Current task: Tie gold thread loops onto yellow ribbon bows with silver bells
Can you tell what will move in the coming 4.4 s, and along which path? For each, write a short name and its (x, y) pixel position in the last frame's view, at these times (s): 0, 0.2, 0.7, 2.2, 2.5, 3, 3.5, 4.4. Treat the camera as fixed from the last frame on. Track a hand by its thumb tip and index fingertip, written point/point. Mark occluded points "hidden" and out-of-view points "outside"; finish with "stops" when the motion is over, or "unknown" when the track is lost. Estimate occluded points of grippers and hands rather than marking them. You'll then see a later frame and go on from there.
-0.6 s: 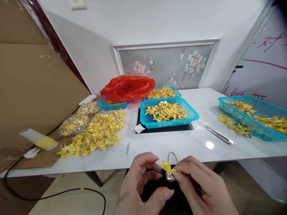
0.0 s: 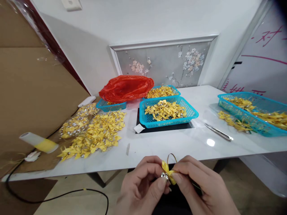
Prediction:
yellow ribbon bow with silver bell: (167, 173) (167, 174) (169, 178) (165, 165) (155, 162) (145, 167) (149, 169) (172, 178)
gold thread with needle: (171, 156) (171, 157) hidden (170, 152) (170, 157) (157, 158) (160, 160) (177, 161)
left hand: (170, 178)/(170, 180) (166, 172)/(168, 177) (164, 170)/(168, 171) (165, 169)/(160, 164) (158, 170)/(153, 159) (150, 164)/(147, 165) (153, 171)/(152, 166) (179, 187)/(172, 175)
right hand: (176, 174)/(170, 181) (177, 172)/(171, 181) (176, 173)/(173, 181) (172, 172)/(170, 179) (173, 181)/(167, 180) (171, 165)/(167, 183) (176, 167)/(167, 180) (178, 178)/(174, 182)

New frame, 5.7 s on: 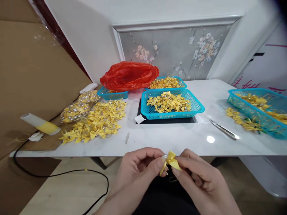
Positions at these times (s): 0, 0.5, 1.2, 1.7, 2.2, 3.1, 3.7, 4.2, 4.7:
yellow ribbon bow with silver bell: (170, 161) (170, 161) (170, 164) (170, 164) (170, 164) (164, 158) (123, 141) (158, 167) (163, 169)
gold thread with needle: (173, 179) (172, 177) (172, 179) (171, 181) (170, 181) (162, 145) (166, 163) (169, 184) (166, 183)
left hand: (166, 157)/(170, 160) (167, 157)/(170, 160) (168, 159)/(170, 163) (168, 159)/(170, 164) (164, 155)/(170, 168) (165, 164)/(169, 163) (125, 144)/(127, 142) (158, 172)/(157, 158) (161, 166)/(160, 170)
right hand: (173, 166)/(175, 181) (174, 168)/(177, 184) (174, 166)/(165, 170) (171, 168)/(164, 172) (171, 168)/(164, 171) (175, 164)/(162, 165) unknown

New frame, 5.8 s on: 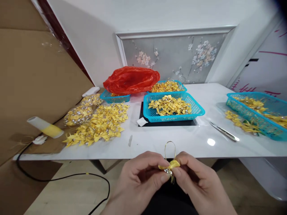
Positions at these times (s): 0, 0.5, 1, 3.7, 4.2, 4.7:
yellow ribbon bow with silver bell: (170, 167) (167, 165) (168, 164) (173, 162) (173, 162) (168, 165)
gold thread with needle: (173, 179) (175, 175) (176, 172) (172, 179) stops
left hand: (171, 174)/(171, 169) (167, 171)/(166, 160) (167, 170)/(165, 162) (159, 172)/(171, 172) (159, 174)/(171, 176) (167, 172)/(168, 173)

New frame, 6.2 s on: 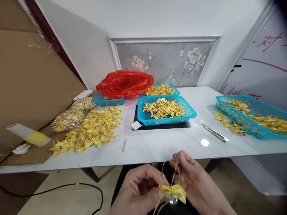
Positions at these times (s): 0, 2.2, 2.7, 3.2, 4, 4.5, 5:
yellow ribbon bow with silver bell: (174, 193) (173, 196) (171, 187) (168, 184) (167, 189) (166, 194) (165, 180)
gold thread with needle: (174, 173) (182, 190) (168, 162) (164, 164) (178, 188) (159, 210) (167, 163)
left hand: (171, 189)/(164, 188) (170, 190)/(166, 187) (176, 193)/(174, 189) outside/(172, 180) (164, 173)/(162, 176) (173, 194)/(165, 180) (159, 193)/(166, 174)
right hand: (180, 155)/(180, 164) (226, 169)/(228, 165) (174, 185)/(178, 204) (172, 175)/(177, 200) (182, 176)/(175, 185) unknown

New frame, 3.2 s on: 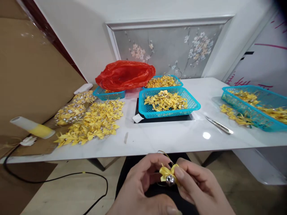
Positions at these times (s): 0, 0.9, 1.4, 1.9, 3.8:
yellow ribbon bow with silver bell: (169, 175) (168, 179) (167, 184) (166, 170) (161, 173)
gold thread with needle: (165, 155) (179, 178) (160, 199) (168, 154) (168, 159)
left hand: (184, 209)/(173, 171) (165, 164)/(163, 166) (174, 184)/(166, 171) (159, 182)/(167, 166) (155, 164)/(159, 169)
right hand: (173, 166)/(178, 189) (183, 167)/(176, 175) unknown

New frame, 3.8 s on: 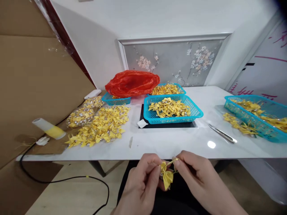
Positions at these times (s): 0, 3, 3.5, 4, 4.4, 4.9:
yellow ribbon bow with silver bell: (166, 175) (159, 151) (164, 142) (179, 137) (181, 142) (181, 144)
gold thread with needle: (172, 162) hidden hidden (184, 164) (186, 160) (183, 160)
left hand: (161, 165)/(165, 171) (164, 152)/(171, 161) (172, 139)/(174, 152) (184, 138)/(180, 146) (181, 142)/(181, 151) (187, 144)/(183, 153)

